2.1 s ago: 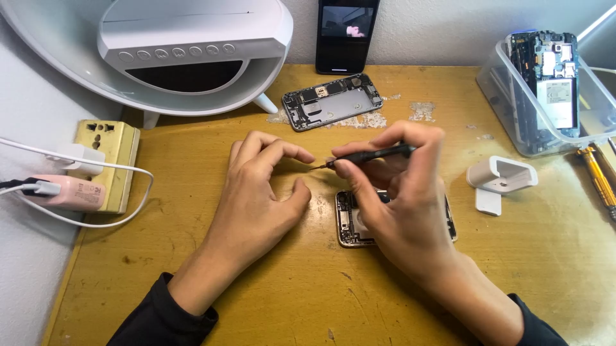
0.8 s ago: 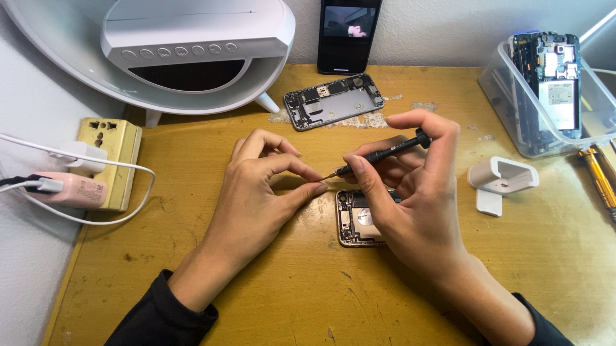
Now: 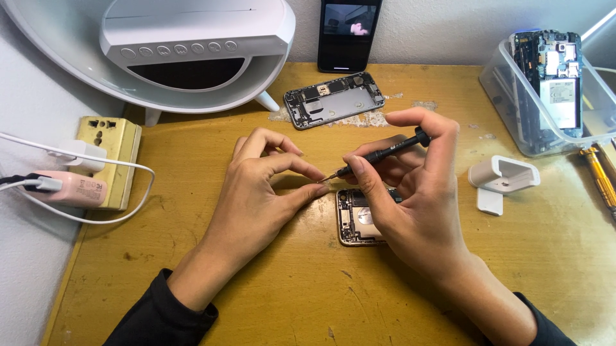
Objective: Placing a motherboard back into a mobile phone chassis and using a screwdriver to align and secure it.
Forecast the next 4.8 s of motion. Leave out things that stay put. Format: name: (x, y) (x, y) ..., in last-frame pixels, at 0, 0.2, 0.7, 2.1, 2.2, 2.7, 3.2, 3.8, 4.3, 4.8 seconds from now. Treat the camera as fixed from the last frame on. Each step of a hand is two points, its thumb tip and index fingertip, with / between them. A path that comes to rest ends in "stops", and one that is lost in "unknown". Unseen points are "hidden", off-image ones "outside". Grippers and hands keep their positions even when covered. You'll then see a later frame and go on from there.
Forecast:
black precision screwdriver: (377, 155) (378, 155) (378, 154) (373, 177) (367, 174) (359, 178) (357, 175) (353, 181) stops
left hand: (327, 189)/(322, 176) (328, 189)/(322, 178) (328, 190)/(323, 178) (348, 243)/(344, 186) (356, 256)/(344, 181) (356, 255)/(347, 193) stops
right hand: (352, 166)/(393, 126) (353, 165)/(393, 127) (353, 165)/(390, 126) (346, 191)/(364, 132) (362, 185)/(356, 126) (360, 196)/(328, 136) (337, 192)/(334, 139) (336, 196)/(330, 148) (340, 195)/(336, 157) (344, 197)/(327, 155)

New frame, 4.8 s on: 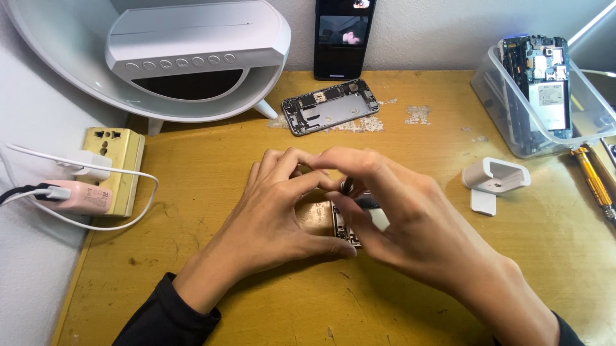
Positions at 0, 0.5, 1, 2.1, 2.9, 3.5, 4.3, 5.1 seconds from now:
black precision screwdriver: (347, 185) (405, 148) (397, 155) (401, 161) (395, 164) stops
gold phone chassis with motherboard: (384, 219) (377, 222) (366, 223) stops
left hand: (352, 256)/(340, 195) (340, 262)/(335, 199) (333, 264)/(323, 202) (338, 209)/(332, 190) (338, 206)/(333, 201) (337, 208)/(333, 203) stops
right hand: (339, 202)/(321, 162) (374, 162)/(415, 125) (369, 166)/(407, 134) (377, 168)/(416, 130) (370, 171)/(407, 135) stops

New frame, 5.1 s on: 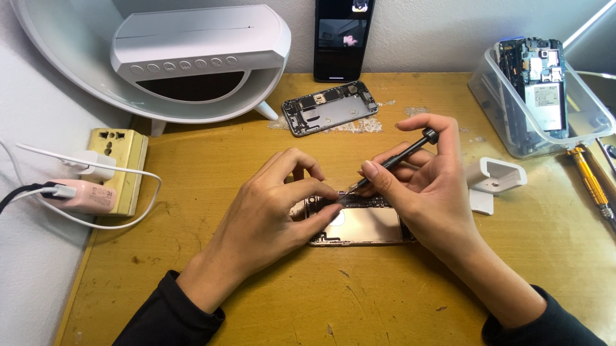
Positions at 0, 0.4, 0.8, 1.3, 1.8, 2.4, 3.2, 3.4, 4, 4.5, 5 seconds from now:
black precision screwdriver: (394, 161) (436, 168) (434, 176) (431, 176) (440, 171) (439, 171) (436, 171) (430, 177) (419, 180) (437, 161) (412, 156)
left hand: (340, 208)/(334, 198) (340, 210)/(334, 181) (341, 209)/(335, 187) (341, 207)/(335, 190) (340, 209)/(332, 191) (339, 212)/(327, 178) (341, 210)/(329, 181) (340, 211)/(328, 187) (339, 209)/(329, 192) stops
right hand: (369, 170)/(404, 132) (396, 178)/(438, 127) (398, 180)/(432, 139) (398, 181)/(428, 141) (406, 172)/(444, 131) (403, 175)/(436, 133) (400, 174)/(432, 133) (388, 189)/(422, 142) (387, 198)/(412, 146) (402, 170)/(441, 127) (385, 164)/(426, 138)

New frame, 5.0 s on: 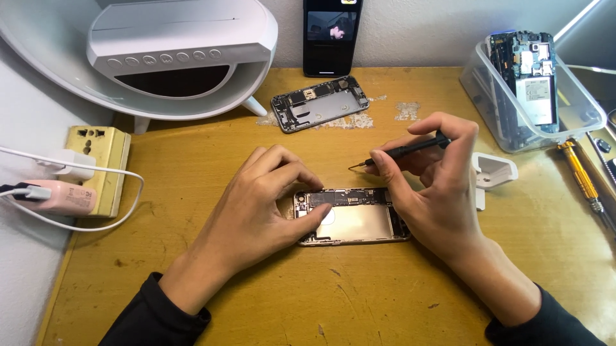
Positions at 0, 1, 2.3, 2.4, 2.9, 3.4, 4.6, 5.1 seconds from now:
black precision screwdriver: (402, 152) (393, 169) (389, 174) (389, 174) (433, 158) (427, 162) (409, 158) (412, 157)
right hand: (375, 161)/(416, 133) (364, 177)/(411, 149) (362, 182)/(407, 153) (361, 182)/(407, 153) (406, 154)/(453, 109) (397, 162)/(433, 120) (385, 175)/(396, 121) (394, 178)/(394, 113)

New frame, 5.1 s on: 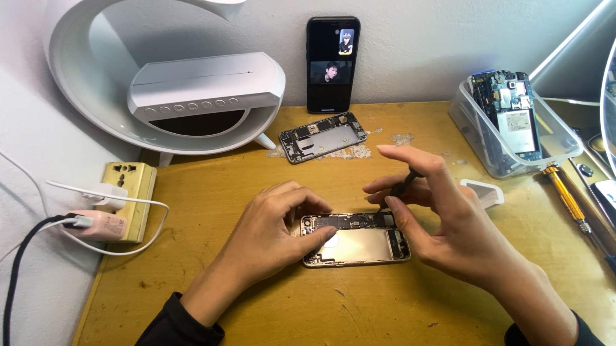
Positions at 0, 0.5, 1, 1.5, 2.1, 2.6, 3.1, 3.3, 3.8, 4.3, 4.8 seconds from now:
black precision screwdriver: (402, 187) (399, 192) (400, 192) (401, 192) (424, 173) (444, 171) (434, 170) (433, 170) (359, 230) (382, 182) (402, 143)
gold phone chassis with motherboard: (355, 239) (355, 240) (353, 240) (354, 240) (353, 239) (348, 240) (348, 248) (348, 248) (349, 239) (370, 193) (395, 154)
left hand: (335, 229)/(328, 217) (335, 229)/(327, 216) (334, 230)/(328, 217) (333, 229)/(327, 215) (332, 229)/(326, 215) (328, 227)/(334, 216) (327, 234)/(327, 226) (328, 234)/(326, 226) (330, 227)/(327, 217) (314, 170)/(306, 153) (294, 175)/(284, 169)
right hand: (389, 206)/(384, 151) (382, 210)/(384, 157) (380, 208)/(388, 159) (381, 207)/(390, 156) (394, 184)/(449, 124) (427, 172)/(413, 164) (419, 171)/(405, 164) (418, 172)/(404, 165) (340, 279)/(348, 250) (364, 220)/(376, 208) (393, 174)/(397, 168)

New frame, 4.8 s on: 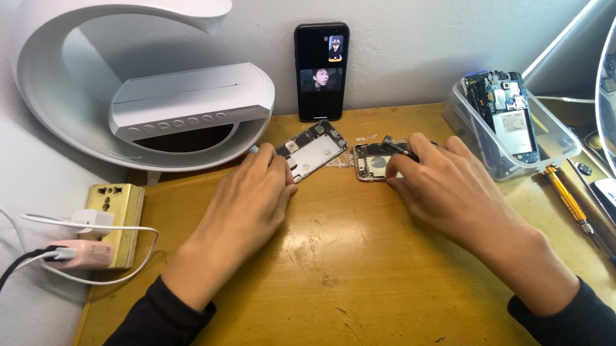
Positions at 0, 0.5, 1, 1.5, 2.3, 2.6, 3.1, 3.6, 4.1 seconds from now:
black precision screwdriver: (399, 149) (413, 108) (415, 218) (408, 181) (418, 183) (411, 190) (413, 188) (413, 188) (406, 190)
gold phone chassis with motherboard: (393, 161) (401, 128) (417, 136) stops
gray phone chassis with motherboard: (308, 152) (312, 173) (335, 211) (340, 225) (350, 234) stops
left hand: (290, 188)/(280, 182) (283, 205)/(281, 201) (348, 233)/(343, 157) (343, 253)/(334, 181) (346, 261)/(340, 194) (347, 261)/(341, 194) (348, 262)/(342, 195) (350, 262)/(343, 198) (348, 262)/(343, 203)
right hand: (392, 182)/(395, 175) (402, 128)/(392, 114) (396, 187)/(377, 173) (418, 176)/(397, 136) (396, 191)/(431, 142) (379, 200)/(420, 157) (400, 202)/(416, 158) (390, 198)/(413, 159) (383, 211)/(409, 157)

